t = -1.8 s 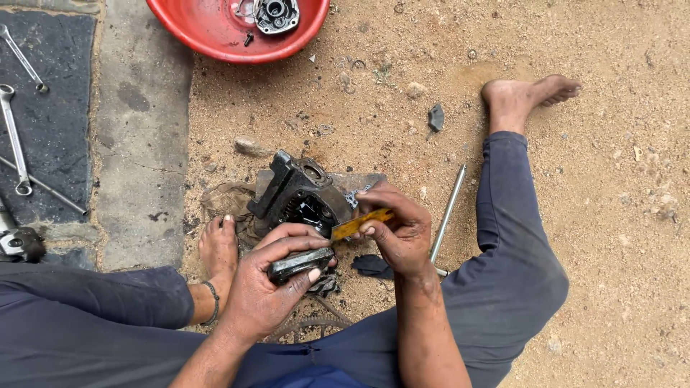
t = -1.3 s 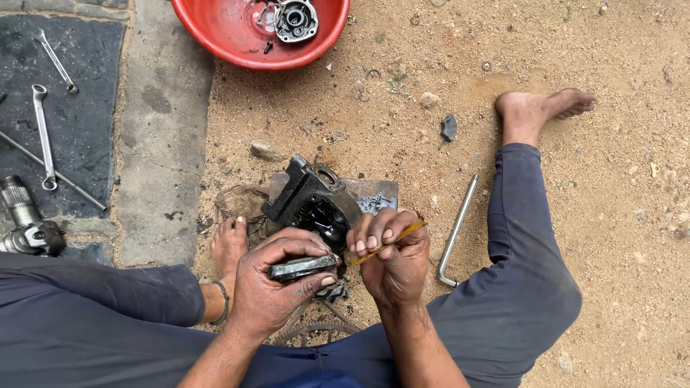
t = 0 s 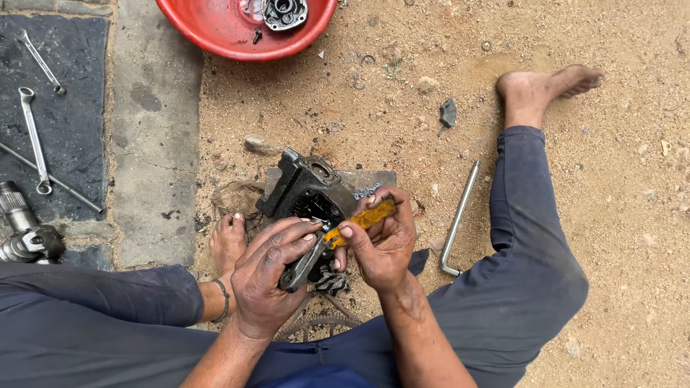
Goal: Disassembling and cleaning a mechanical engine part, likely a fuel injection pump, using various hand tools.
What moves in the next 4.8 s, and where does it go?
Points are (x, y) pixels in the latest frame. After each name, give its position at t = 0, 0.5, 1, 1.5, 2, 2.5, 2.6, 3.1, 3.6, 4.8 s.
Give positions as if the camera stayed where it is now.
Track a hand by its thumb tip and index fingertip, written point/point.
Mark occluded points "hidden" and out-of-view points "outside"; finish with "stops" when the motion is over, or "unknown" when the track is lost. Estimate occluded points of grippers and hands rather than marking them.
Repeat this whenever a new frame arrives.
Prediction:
square metal cover plate: (302, 265) (304, 251) (300, 259) (304, 275) (301, 287) (295, 279) (296, 279) (288, 263) (295, 267) (255, 255)
yellow scraper blade: (360, 221) (325, 252) (338, 243) (377, 232) (331, 237) (319, 248) (329, 248) (317, 252) (333, 224) (410, 172)
left hand: (316, 259)/(309, 239) (329, 262)/(309, 231) (312, 252)/(308, 230) (305, 275)/(308, 252) (307, 259)/(312, 249) (300, 238)/(308, 233) (299, 235)/(307, 229) (287, 223)/(295, 218) (292, 225)/(298, 220) (231, 211)/(276, 227)
right hand: (337, 238)/(358, 211) (317, 261)/(330, 232) (325, 246)/(337, 223) (370, 238)/(391, 202) (325, 248)/(332, 185) (319, 255)/(333, 199) (323, 256)/(338, 201) (314, 255)/(331, 215) (316, 243)/(326, 198) (401, 174)/(419, 141)

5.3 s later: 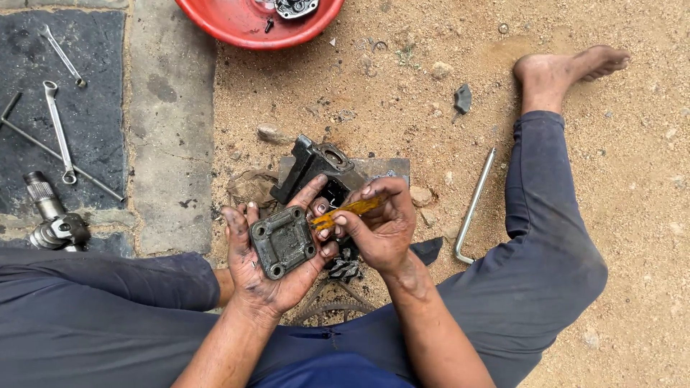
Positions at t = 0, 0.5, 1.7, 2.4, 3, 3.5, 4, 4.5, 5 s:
square metal cover plate: (282, 242) (296, 244) (301, 250) stops
yellow scraper blade: (347, 211) (331, 218) (321, 230) (309, 257) (327, 230) (326, 228) (321, 229) (317, 234) (318, 238)
left hand: (227, 205)/(326, 182) (262, 206)/(320, 190) (280, 213)/(324, 206) (281, 208)/(326, 204) (278, 212)/(329, 204) (277, 217)/(325, 202) (275, 217)/(323, 202) (269, 217)/(316, 199) (274, 213)/(319, 202)
right hand: (342, 217)/(365, 190) (325, 220)/(349, 209) (320, 231)/(332, 225) (326, 247)/(328, 252) (334, 235)/(341, 233) (331, 231)/(340, 227) (330, 228)/(341, 229) (318, 236)/(333, 233) (314, 240)/(331, 235)

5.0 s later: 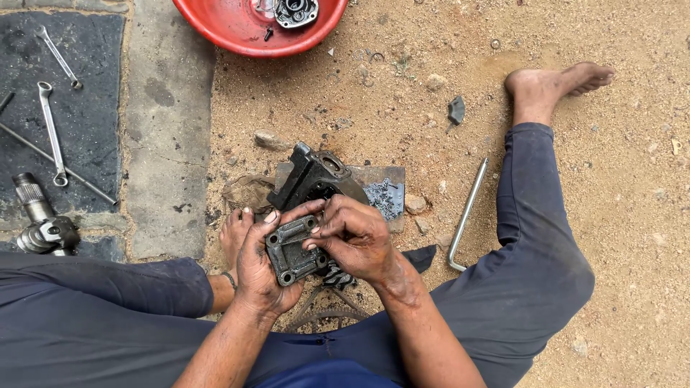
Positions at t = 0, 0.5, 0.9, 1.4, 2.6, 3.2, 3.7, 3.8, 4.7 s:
square metal cover plate: (295, 250) (298, 250) (297, 251) (289, 250) (295, 246) (299, 247) (300, 248) (301, 247) (262, 92)
yellow scraper blade: (315, 240) (316, 245) (313, 246) (326, 234) (321, 233) (336, 207) (324, 222) (324, 220) (396, 161)
left hand: (270, 215)/(315, 204) (274, 219)/(312, 205) (273, 221)/(309, 205) (265, 218)/(311, 202) (271, 217)/(313, 200) (284, 216)/(306, 204) (309, 225)/(309, 219) (307, 225)/(307, 219) (274, 77)/(279, 55)
right hand: (310, 242)/(328, 237) (322, 242)/(330, 238) (314, 244)/(321, 239) (321, 235)/(331, 232) (314, 232)/(328, 229) (337, 212)/(341, 198) (329, 230)/(328, 215) (328, 230)/(328, 216) (397, 181)/(406, 166)

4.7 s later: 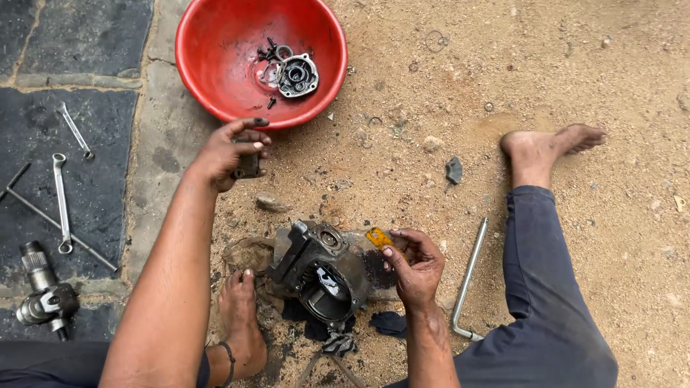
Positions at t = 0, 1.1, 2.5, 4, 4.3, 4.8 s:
square metal cover plate: (247, 160) (268, 115) (267, 97) stops
yellow scraper blade: (381, 239) (399, 263) (393, 215) (174, 262) stops
black rag: (307, 319) (307, 319) (307, 319) hidden (347, 347) (426, 285)
left hand: (259, 143)/(265, 121) (261, 104)/(267, 87) (231, 210)/(225, 218) (319, 351)/(329, 331) (355, 339)/(358, 331) (373, 264)/(440, 252)
right hand: (384, 251)/(393, 235) (403, 255)/(411, 236) (400, 253)/(409, 235) (172, 354)/(164, 350) (369, 360)/(363, 336) (426, 282)/(429, 268)

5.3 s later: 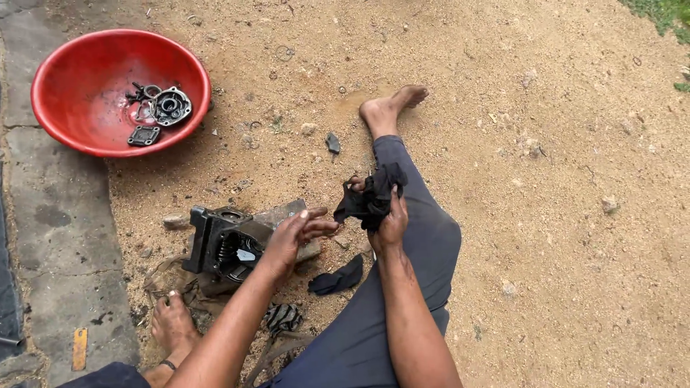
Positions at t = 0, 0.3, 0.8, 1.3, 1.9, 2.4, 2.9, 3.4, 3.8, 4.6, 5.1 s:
black rag: (372, 198) (356, 206) (358, 241) (366, 183) (336, 216) (324, 217) (381, 308) (368, 210) (392, 225) (355, 195) (389, 222)
left hand: (300, 210)/(323, 206) (344, 227)/(332, 192) (332, 225)/(339, 219) (331, 134)/(333, 161) (342, 180)/(336, 176) (331, 172)/(338, 181) (383, 272)/(381, 258) (362, 248)/(368, 219) (328, 235)/(363, 220) (365, 174)/(362, 186) (383, 222)/(396, 199)
right hand: (394, 184)/(376, 174) (374, 194)/(358, 186) (399, 210)/(392, 211) (461, 194)/(456, 180) (357, 224)/(336, 199) (435, 208)/(379, 174) (432, 223)/(388, 179) (380, 217)/(370, 210) (418, 198)/(402, 198) (393, 221)/(360, 192) (371, 213)/(356, 199)

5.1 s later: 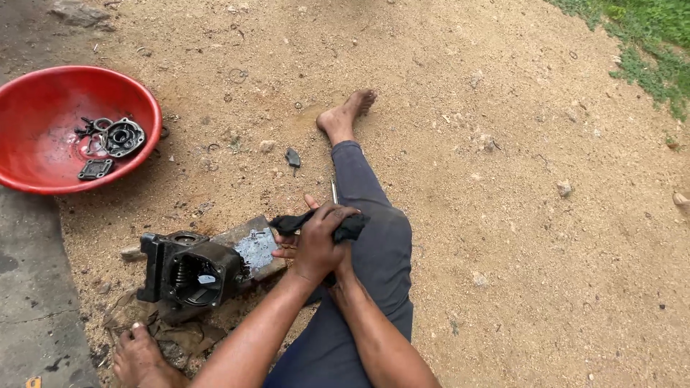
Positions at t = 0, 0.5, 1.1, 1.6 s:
black rag: (340, 225) (322, 182) (309, 208) (309, 208)
left hand: (344, 229)/(353, 206) (309, 156)/(309, 172) (384, 385)/(387, 377) outside/(360, 385)
right hand: (336, 223)/(321, 211) (366, 352)/(355, 341) outside outside

